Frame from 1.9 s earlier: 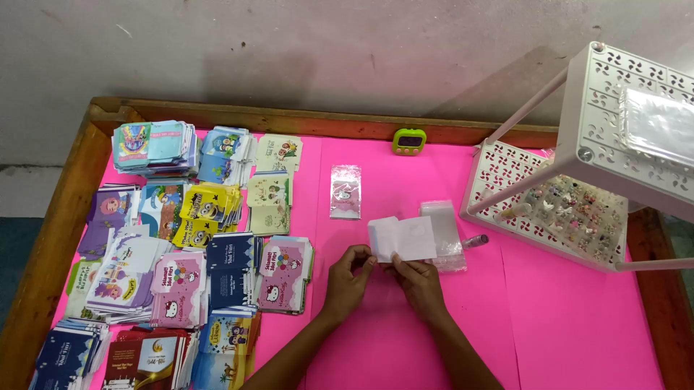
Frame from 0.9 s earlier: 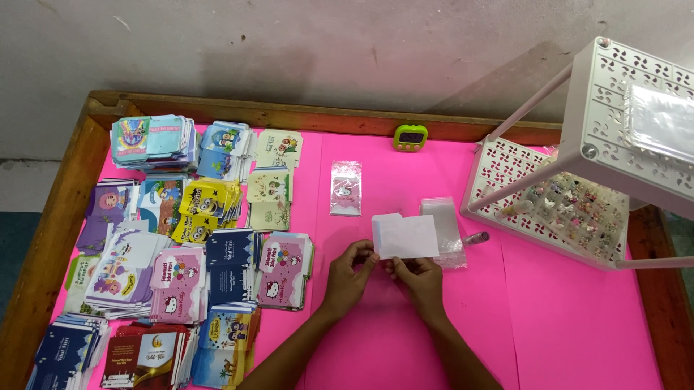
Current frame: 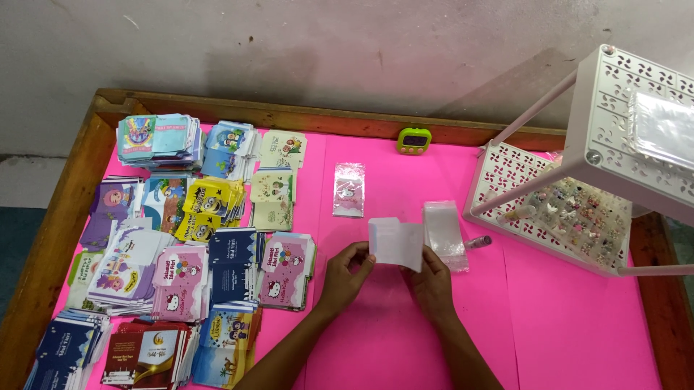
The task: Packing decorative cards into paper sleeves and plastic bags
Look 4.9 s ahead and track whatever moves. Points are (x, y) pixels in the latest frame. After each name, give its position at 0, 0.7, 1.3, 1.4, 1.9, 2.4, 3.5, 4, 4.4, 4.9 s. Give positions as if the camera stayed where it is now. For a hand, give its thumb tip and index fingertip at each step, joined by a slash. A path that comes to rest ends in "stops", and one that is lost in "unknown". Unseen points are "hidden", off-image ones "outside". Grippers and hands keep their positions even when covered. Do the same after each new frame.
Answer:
pink Hello Kitty paper sleeve: (396, 243) (401, 253) (405, 254) (405, 254) (396, 249) (396, 246) (395, 245) (389, 243) (379, 233) (377, 235)
left hand: (374, 257)/(377, 249) (380, 264)/(383, 257) (384, 272)/(389, 266) (385, 272)/(390, 266) (380, 262)/(384, 258) (374, 256)/(380, 255) (378, 256)/(379, 254) (371, 254)/(372, 248) (366, 249)/(367, 245) (371, 255)/(371, 253)
right hand: (413, 255)/(407, 241) (404, 256)/(399, 252) (395, 256)/(402, 259) (395, 256)/(401, 259) (392, 257)/(398, 253) (391, 257)/(396, 257) (391, 259)/(395, 258) (391, 264)/(396, 254) (394, 264)/(396, 248) (397, 259)/(394, 251)

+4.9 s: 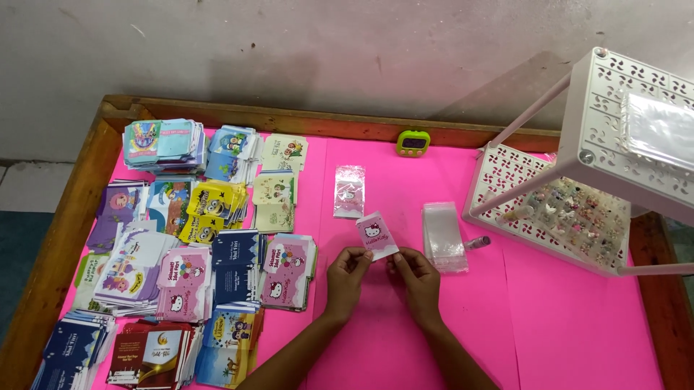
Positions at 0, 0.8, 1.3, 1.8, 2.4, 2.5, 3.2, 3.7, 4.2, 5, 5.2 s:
pink Hello Kitty paper sleeve: (376, 235) (373, 236) (380, 239) (385, 240) (391, 247) (391, 247) (395, 254) (395, 257) (395, 251) (370, 278) (371, 278)
left hand: (370, 254)/(371, 253) (369, 256)/(368, 257) (374, 258)/(373, 260) (375, 259)/(374, 259) (376, 261)/(375, 261) (375, 259)/(375, 260) (376, 263)/(376, 262) (378, 264)/(377, 266) (379, 263)/(378, 263) stops
right hand: (396, 259)/(393, 251) (398, 258)/(395, 255) (402, 255)/(400, 256) (402, 255)/(400, 258) (402, 255)/(398, 253) (403, 255)/(398, 252) (405, 255)/(406, 256) (410, 252)/(409, 252) (410, 250)/(401, 248) (381, 269)/(376, 265) (381, 268)/(377, 272)

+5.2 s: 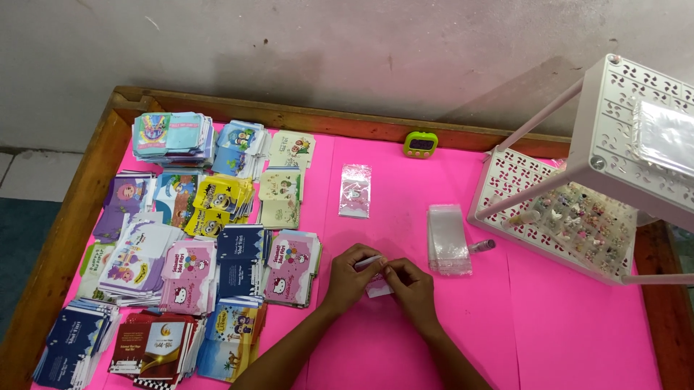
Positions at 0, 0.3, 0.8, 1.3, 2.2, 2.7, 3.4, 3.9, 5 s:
pink Hello Kitty paper sleeve: (375, 277) (365, 267) (361, 261) (392, 271) (377, 297) (401, 275) (382, 280) (374, 272) (386, 252)
left hand: (384, 262)/(384, 259) (371, 248)/(370, 248) (361, 241)/(360, 243) (376, 263)/(374, 266) (385, 274)/(372, 276) (377, 285)/(371, 284) (383, 262)/(381, 258) (369, 253)/(369, 255) (374, 257)/(367, 253)
right hand: (385, 268)/(381, 272) (383, 272)/(381, 276) (384, 269)/(383, 266) (414, 255)/(406, 257) (386, 270)/(384, 272) (420, 254)/(414, 256) (392, 265)/(386, 266) (395, 269)/(390, 268) (394, 265)/(403, 243)

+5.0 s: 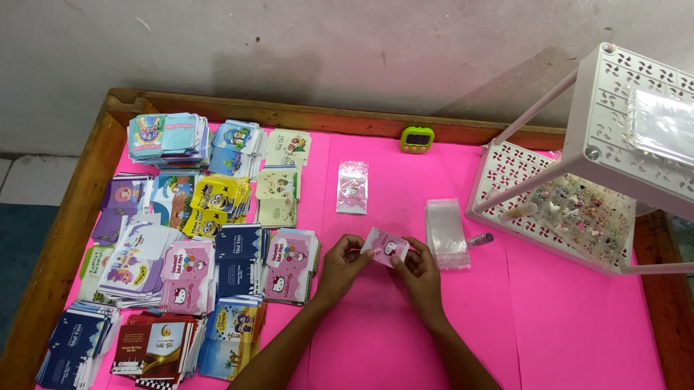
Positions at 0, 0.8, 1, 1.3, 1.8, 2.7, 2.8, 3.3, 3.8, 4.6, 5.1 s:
pink Hello Kitty paper sleeve: (385, 248) (393, 245) (385, 239) (392, 252) (390, 250) (399, 259) (399, 260) (389, 249) (400, 262) (390, 260) (401, 253)
clear plastic bag: (447, 233) (447, 233) (447, 233) (447, 233) (447, 233) (444, 229) (444, 229) (391, 255) (374, 239) (359, 227) (372, 227)
left hand: (373, 253)/(365, 249) (384, 259)/(371, 252) (377, 254)/(365, 246) (384, 264)/(380, 254) (373, 249)/(372, 243) (387, 274)/(392, 263) (388, 274)/(392, 263) (390, 269)/(385, 241) (364, 242)/(363, 225) (354, 234)/(358, 225) (361, 236)/(365, 224)
right hand: (393, 260)/(402, 238) (399, 259)/(414, 237) (414, 255)/(428, 235) (416, 252)/(425, 232) (401, 254)/(403, 247) (441, 244)/(439, 237) (442, 244)/(439, 239) (382, 270)/(382, 257) (391, 260)/(405, 245) (399, 261)/(402, 245) (416, 252)/(414, 245)

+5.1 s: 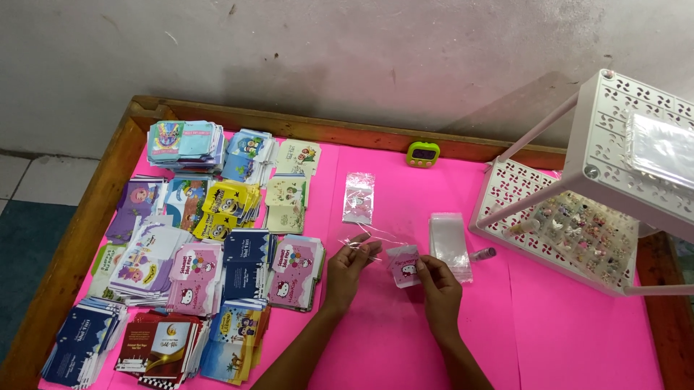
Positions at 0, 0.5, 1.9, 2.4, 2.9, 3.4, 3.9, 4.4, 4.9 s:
pink Hello Kitty paper sleeve: (404, 265) (397, 269) (388, 256) (388, 256) (390, 254) (394, 254) stops
clear plastic bag: (377, 238) (379, 241) (388, 253) (392, 259) (397, 258) (398, 262) (402, 266) stops
left hand: (366, 247)/(370, 235) (368, 248)/(371, 234) (386, 263)/(386, 259) (377, 258)/(379, 250) (384, 264)/(382, 253) (383, 264)/(385, 254) stops
right hand: (420, 265)/(418, 258) (411, 269)/(410, 260) (406, 274)/(409, 261) (404, 273)/(403, 265) stops

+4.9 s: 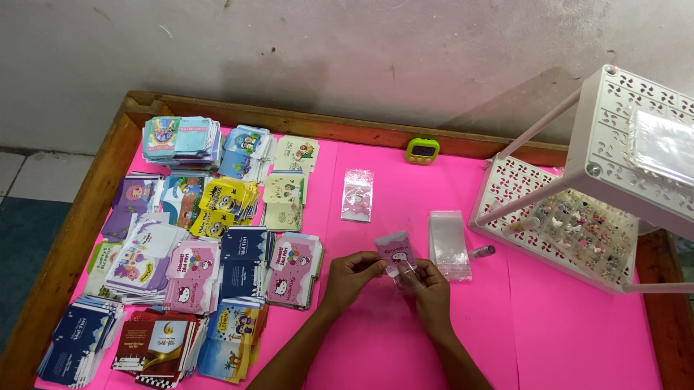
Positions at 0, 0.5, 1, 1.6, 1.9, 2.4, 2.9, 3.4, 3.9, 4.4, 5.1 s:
pink Hello Kitty paper sleeve: (396, 253) (396, 253) (392, 254) (381, 240) (395, 253) (396, 259) (381, 287) (352, 265) (383, 258) (389, 251) (354, 203)
clear plastic bag: (402, 265) (402, 265) (400, 266) (391, 231) (406, 244) (406, 248) (378, 281) (348, 261) (383, 250) (390, 245) (355, 197)
left hand: (385, 265)/(385, 257) (379, 260)/(377, 247) (374, 255)/(371, 244) (384, 264)/(373, 251) (392, 273)/(386, 256) (392, 283)/(391, 264) (388, 270)/(383, 266) (347, 245)/(349, 240) (379, 258)/(373, 239) (378, 260)/(375, 258) (363, 249)/(363, 242)
right hand: (401, 269)/(405, 266) (402, 269)/(406, 265) (401, 268)/(408, 269) (412, 265)/(404, 253) (401, 270)/(401, 270) (412, 267)/(409, 271) (394, 278)/(388, 275) (394, 286)/(390, 286) (399, 271)/(396, 268) (402, 267)/(400, 266) (366, 214)/(373, 213)

